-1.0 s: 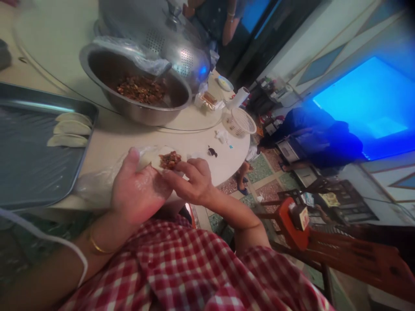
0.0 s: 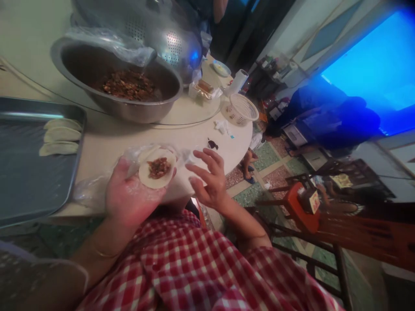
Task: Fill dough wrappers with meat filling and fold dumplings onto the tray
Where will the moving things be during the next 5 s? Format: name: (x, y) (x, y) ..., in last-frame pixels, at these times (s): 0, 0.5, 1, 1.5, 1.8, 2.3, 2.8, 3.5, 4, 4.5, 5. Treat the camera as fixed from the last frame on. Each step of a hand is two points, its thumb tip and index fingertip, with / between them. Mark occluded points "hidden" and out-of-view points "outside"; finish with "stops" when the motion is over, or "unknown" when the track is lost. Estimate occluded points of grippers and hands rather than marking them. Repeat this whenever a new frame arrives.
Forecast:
round dough wrapper with meat filling: (158, 168) (163, 168) (165, 168) (170, 169) (168, 168) (165, 162) (165, 162) (172, 171) (174, 166) (178, 167) (166, 158)
left hand: (127, 157)/(153, 147) (148, 157)/(162, 145) (147, 154)/(162, 146) (150, 151)/(165, 145) (146, 151)/(165, 144) (139, 146)/(164, 140) (141, 148)/(164, 141) (160, 152)/(184, 152) (150, 149)/(176, 147) (158, 150)/(181, 151) (143, 146)/(173, 143)
right hand: (188, 180)/(182, 169) (208, 154)/(202, 151) (194, 154)/(194, 153) (181, 171)/(175, 154) (183, 173)/(179, 153) (180, 194)/(175, 170) (200, 150)/(197, 150) (171, 169)/(165, 160) (195, 147)/(189, 144) (200, 148)/(196, 145) (157, 199)/(154, 172)

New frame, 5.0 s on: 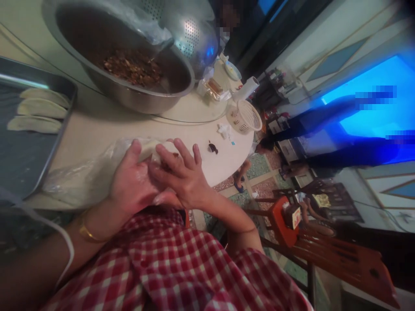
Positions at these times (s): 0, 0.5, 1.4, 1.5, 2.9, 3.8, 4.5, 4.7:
round dough wrapper with meat filling: (163, 157) (159, 156) (161, 158) (159, 158) (169, 166) (168, 176) (171, 175) (176, 175)
left hand: (140, 140)/(174, 141) (125, 135)/(162, 135) (123, 136)/(163, 138) (122, 135)/(162, 138) (141, 140)/(172, 141) (170, 161)/(179, 160) (176, 170)/(178, 172) (178, 170)/(180, 171)
right hand: (146, 202)/(147, 170) (146, 210)/(146, 177) (169, 190)/(151, 177) (171, 188)/(157, 175) (178, 182)/(172, 181) (162, 190)/(159, 187) (166, 178)/(170, 176) (180, 174)/(188, 157)

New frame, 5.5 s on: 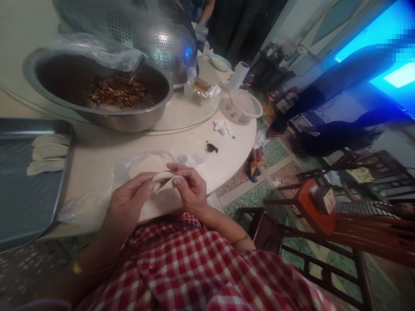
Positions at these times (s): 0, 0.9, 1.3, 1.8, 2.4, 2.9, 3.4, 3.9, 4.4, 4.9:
round dough wrapper with meat filling: (163, 180) (155, 183) (155, 182) (151, 182) (150, 184) (150, 183) (149, 183) (143, 189) (149, 186) (146, 188)
right hand: (172, 179)/(170, 178) (167, 182)/(163, 178) (165, 178)/(164, 173) (160, 181)/(151, 180) (151, 189)/(149, 179) (154, 182)/(153, 175) (159, 182)/(156, 176) (160, 189)/(148, 189) (162, 182)/(160, 176) (158, 188)/(149, 187)

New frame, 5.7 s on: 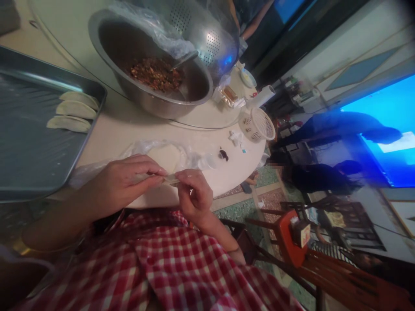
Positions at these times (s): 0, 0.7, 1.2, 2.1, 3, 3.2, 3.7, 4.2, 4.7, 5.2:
right hand: (182, 184)/(177, 180) (183, 180)/(177, 173) (175, 188)/(168, 180) (174, 181)/(171, 175) (180, 181)/(174, 175) (182, 181)/(175, 176) (181, 182)/(176, 176) (180, 183)/(176, 175) (175, 189)/(176, 172) (174, 192)/(176, 163)

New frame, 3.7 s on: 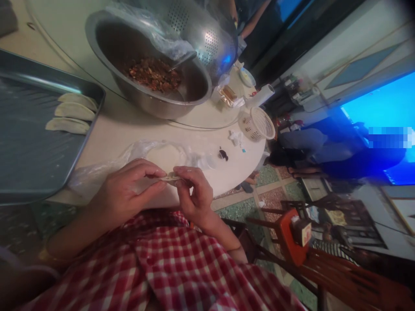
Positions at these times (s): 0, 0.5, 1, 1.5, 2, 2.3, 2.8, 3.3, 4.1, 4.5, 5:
left hand: (162, 180)/(162, 178) (163, 182)/(165, 175) (163, 182)/(163, 182) (164, 180)/(171, 177) (171, 179)/(165, 173) (173, 182)/(168, 179) (175, 181)/(169, 174) (167, 183)/(171, 170) (168, 182)/(170, 171) (172, 184)/(173, 174) (174, 184)/(173, 178)
right hand: (180, 183)/(175, 176) (179, 183)/(175, 176) (175, 190)/(175, 173) (173, 192)/(174, 164) (189, 181)/(186, 177) (191, 177)/(185, 179) (190, 186)/(178, 179) (177, 191)/(167, 182) (183, 191)/(172, 178) (183, 196)/(171, 182) (187, 175)/(183, 174)

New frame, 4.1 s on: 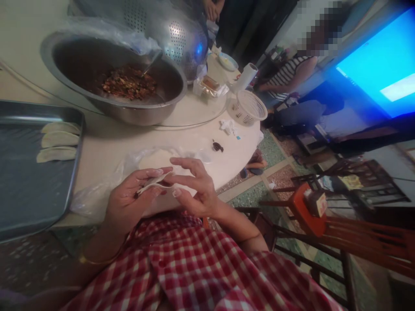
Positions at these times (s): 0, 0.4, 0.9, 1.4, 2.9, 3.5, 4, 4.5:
round dough wrapper with meat filling: (156, 183) (158, 184) (164, 182) (162, 183) (165, 180) (165, 179) (168, 179) (173, 180)
left hand: (161, 186)/(161, 176) (165, 187)/(163, 178) (167, 187)/(165, 181) (162, 186)/(163, 183) (161, 179)/(164, 176) (161, 177)/(162, 174) (167, 181)/(169, 178) (173, 182)/(174, 181)
right hand: (174, 191)/(162, 182) (175, 196)/(162, 186) (177, 176)/(174, 175) (171, 179)/(168, 180) (185, 186)/(172, 181) (186, 184)/(174, 180) (180, 175)/(178, 177) (185, 179)/(179, 182)

